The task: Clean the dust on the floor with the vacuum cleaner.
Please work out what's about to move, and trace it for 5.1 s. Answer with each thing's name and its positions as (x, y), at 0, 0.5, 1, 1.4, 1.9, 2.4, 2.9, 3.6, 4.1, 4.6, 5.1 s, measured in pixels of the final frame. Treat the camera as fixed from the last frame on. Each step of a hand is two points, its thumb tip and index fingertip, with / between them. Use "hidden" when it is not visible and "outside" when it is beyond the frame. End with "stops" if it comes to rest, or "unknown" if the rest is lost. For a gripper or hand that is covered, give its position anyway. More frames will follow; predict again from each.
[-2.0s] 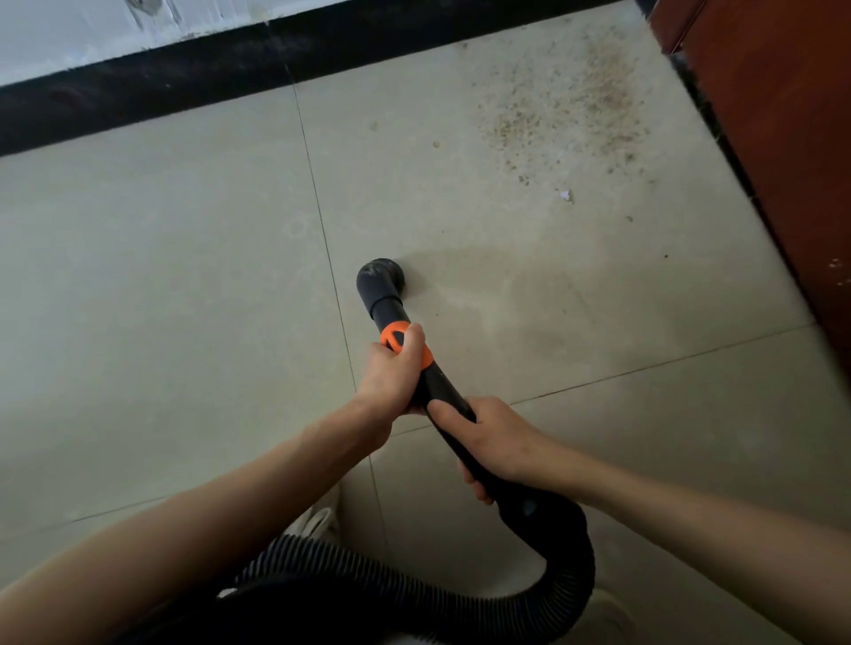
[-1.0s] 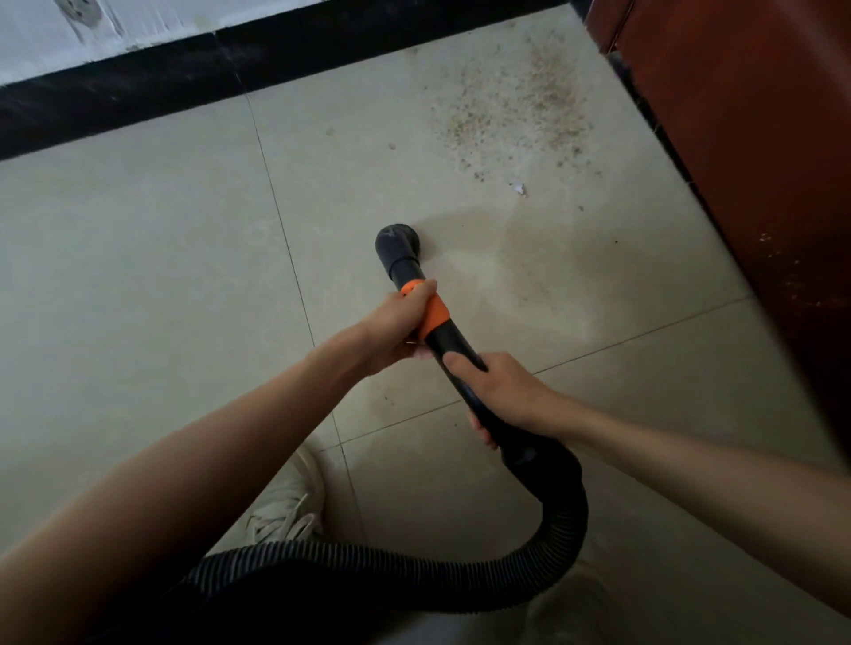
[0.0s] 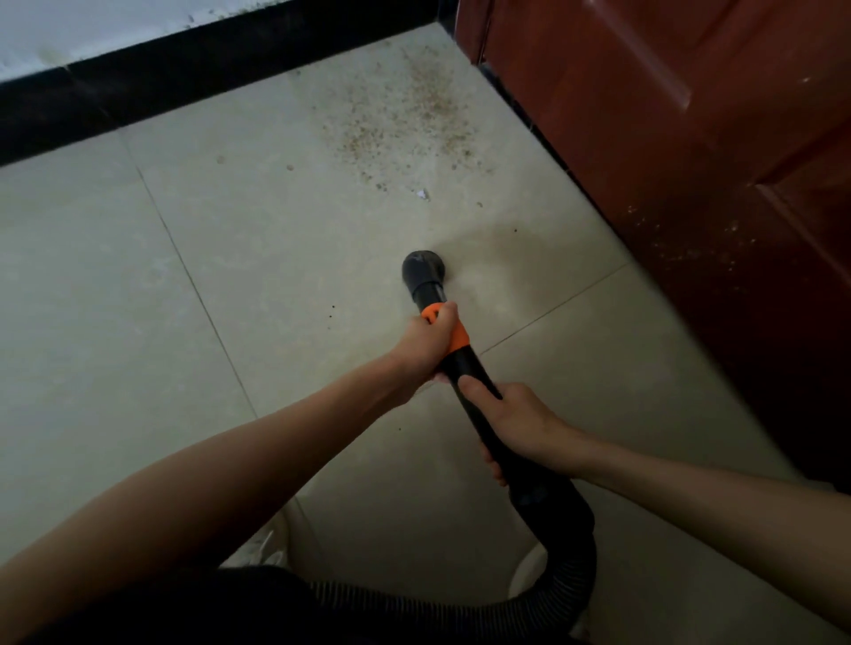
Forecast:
black vacuum hose wand with orange collar and brush nozzle: (471, 375) (429, 394) (395, 392) (359, 351) (368, 257) (205, 186) (206, 191) (310, 164) (399, 144) (443, 112) (372, 141)
left hand: (452, 303)/(451, 328) (394, 325)/(391, 343) (351, 340)/(358, 358) (313, 301)/(333, 330) (348, 205)/(347, 228) (186, 104)/(221, 128) (218, 163)/(211, 168) (278, 116)/(285, 136) (365, 92)/(369, 121) (427, 55)/(423, 82) (344, 83)/(341, 108)
right hand: (454, 378)/(473, 420) (417, 397)/(443, 439) (385, 396)/(424, 441) (343, 354)/(380, 386) (339, 240)/(368, 279) (206, 210)/(244, 282) (191, 170)/(241, 246) (317, 172)/(341, 194) (414, 155)/(432, 177) (446, 129)/(460, 154) (379, 157)/(397, 182)

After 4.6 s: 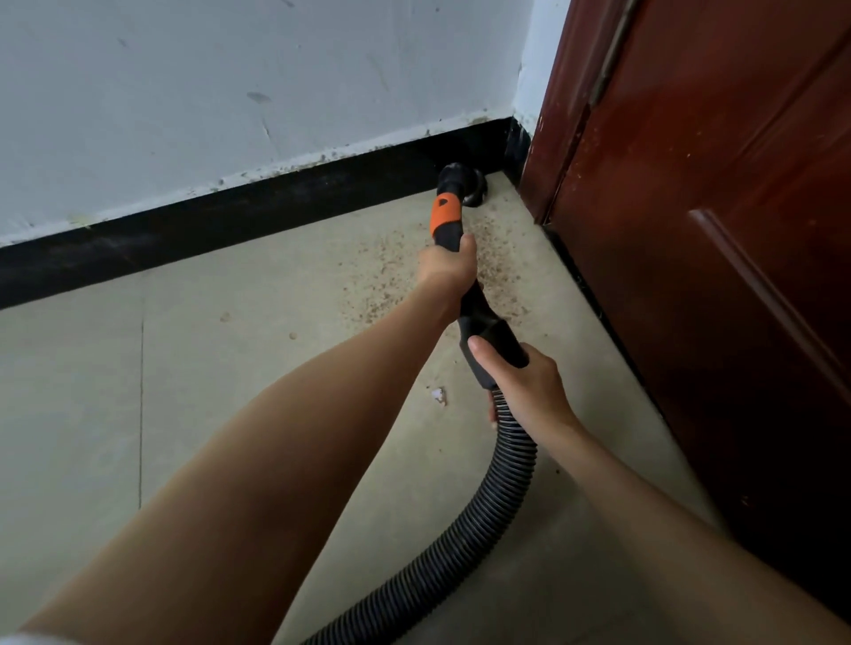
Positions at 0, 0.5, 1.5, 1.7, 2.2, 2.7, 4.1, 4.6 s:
black vacuum hose wand with orange collar and brush nozzle: (475, 309) (374, 343) (372, 379) (410, 362) (438, 331) (329, 369) (428, 358) (321, 405)
left hand: (466, 236)/(459, 261) (356, 267)/(354, 286) (337, 294)/(354, 328) (382, 275)/(393, 311) (420, 247)/(426, 281) (290, 274)/(313, 315) (412, 273)/(417, 302) (285, 295)/(306, 336)
right hand: (470, 343)/(487, 371) (367, 384)/(392, 407) (376, 410)/(404, 438) (413, 388)/(434, 429) (438, 359)/(454, 401) (329, 405)/(361, 433) (426, 377)/(432, 420) (314, 438)/(345, 468)

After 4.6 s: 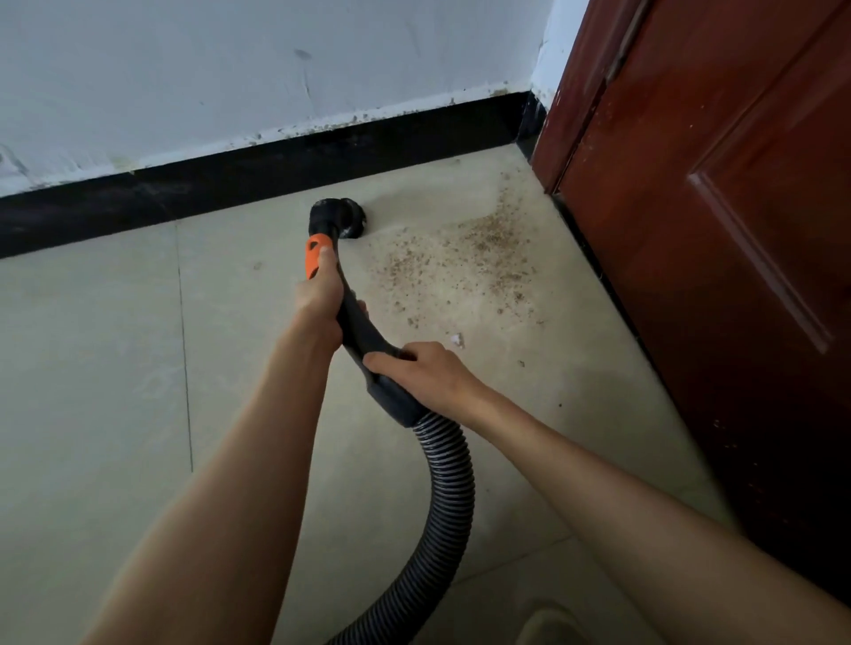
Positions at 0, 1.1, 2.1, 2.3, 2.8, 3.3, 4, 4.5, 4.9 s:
black vacuum hose wand with orange collar and brush nozzle: (362, 335) (468, 321) (373, 395) (398, 378) (474, 347) (410, 339) (399, 413) (476, 373) (452, 358)
left hand: (329, 238)/(342, 280) (463, 238)/(465, 273) (335, 308)/(356, 345) (370, 295)/(384, 332) (473, 264)/(455, 295) (393, 263)/(394, 292) (376, 343)/(386, 374) (477, 304)/(468, 337) (451, 290)/(448, 321)
right hand: (362, 356)/(386, 384) (456, 324)/(469, 368) (369, 412)/(410, 447) (394, 391)/(424, 435) (470, 355)/(475, 402) (406, 349)/(434, 394) (390, 421)/(408, 468) (471, 375)/(470, 431) (445, 360)/(452, 416)

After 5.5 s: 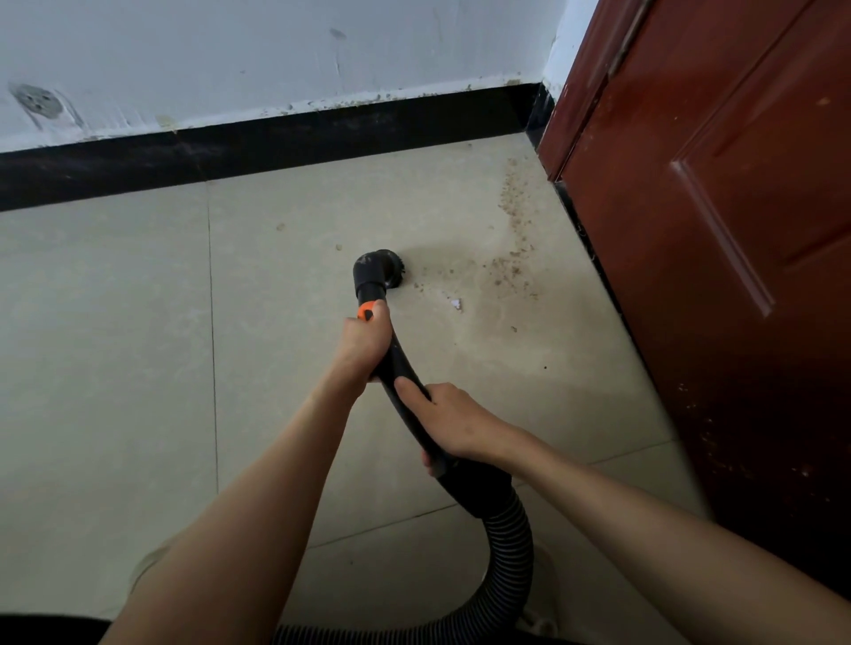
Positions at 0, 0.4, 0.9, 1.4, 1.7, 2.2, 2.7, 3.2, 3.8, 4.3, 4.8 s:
black vacuum hose wand with orange collar and brush nozzle: (398, 368) (447, 361) (434, 366) (442, 408) (444, 466) (510, 497) (495, 437) (526, 450) (481, 366) (507, 375) (429, 333)
left hand: (382, 309)/(388, 329) (445, 301)/(439, 324) (424, 304)/(419, 323) (441, 336)/(430, 358) (450, 380)/(442, 400) (549, 410)/(528, 413) (524, 369)/(499, 374) (603, 395)/(582, 409) (518, 307)/(498, 324) (550, 323)/(537, 345) (448, 274)/(447, 305)
right hand: (394, 378)/(414, 424) (444, 373)/(455, 427) (435, 375)/(444, 431) (438, 412)/(441, 475) (439, 472)/(433, 532) (514, 487)/(476, 543) (511, 428)/(460, 483) (558, 431)/(494, 441) (467, 350)/(449, 380) (485, 368)/(470, 396) (407, 325)/(407, 355)

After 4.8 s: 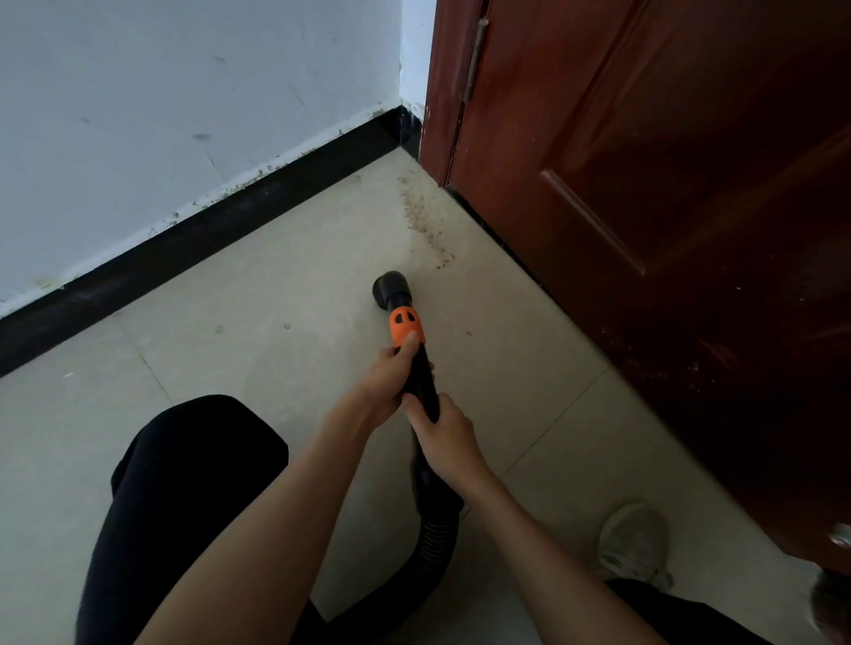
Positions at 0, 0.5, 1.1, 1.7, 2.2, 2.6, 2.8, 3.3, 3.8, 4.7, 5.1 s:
black vacuum hose wand with orange collar and brush nozzle: (423, 388) (419, 410) (495, 363) (464, 319) (494, 314) (509, 340) (490, 316) (441, 262) (439, 244) (484, 322) (498, 321)
left hand: (416, 334)/(424, 357) (408, 340)/(422, 361) (503, 303)/(497, 321) (444, 270)/(454, 288) (471, 264)/(476, 283) (479, 291)/(481, 303) (454, 263)/(465, 279) (411, 212)/(414, 229) (416, 195)/(419, 213) (462, 268)/(466, 283) (478, 264)/(484, 283)
right hand: (405, 392)/(413, 413) (412, 440)/(419, 467) (492, 377)/(486, 408) (464, 332)/(476, 360) (499, 329)/(517, 351) (511, 359)/(526, 374) (490, 329)/(501, 346) (438, 271)/(454, 285) (437, 253)/(452, 268) (482, 335)/(506, 350) (493, 334)/(511, 350)

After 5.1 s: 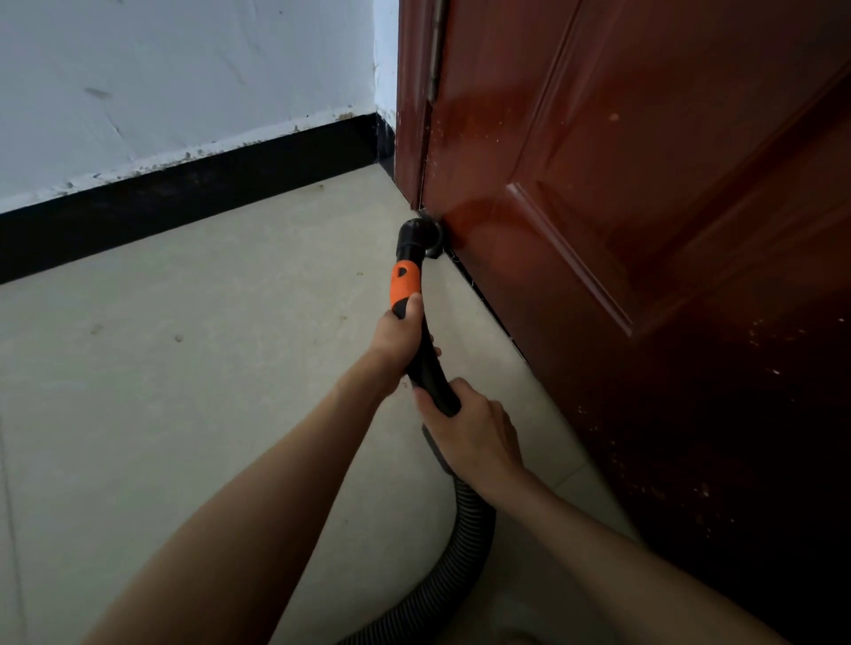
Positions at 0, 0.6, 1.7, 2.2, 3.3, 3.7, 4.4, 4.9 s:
black vacuum hose wand with orange collar and brush nozzle: (428, 372) (369, 354) (274, 458) (243, 367) (246, 274) (149, 323) outside hidden
left hand: (417, 294)/(421, 320) (385, 280)/(382, 311) (316, 415)/(289, 426) (244, 383)/(221, 402) (241, 288)/(221, 286) (149, 342)/(124, 343) outside unknown
right hand: (414, 388)/(440, 415) (366, 366)/(370, 402) (340, 344)/(343, 357) (286, 262)/(295, 276) (252, 238)/(267, 244) (150, 284)/(173, 287) outside unknown

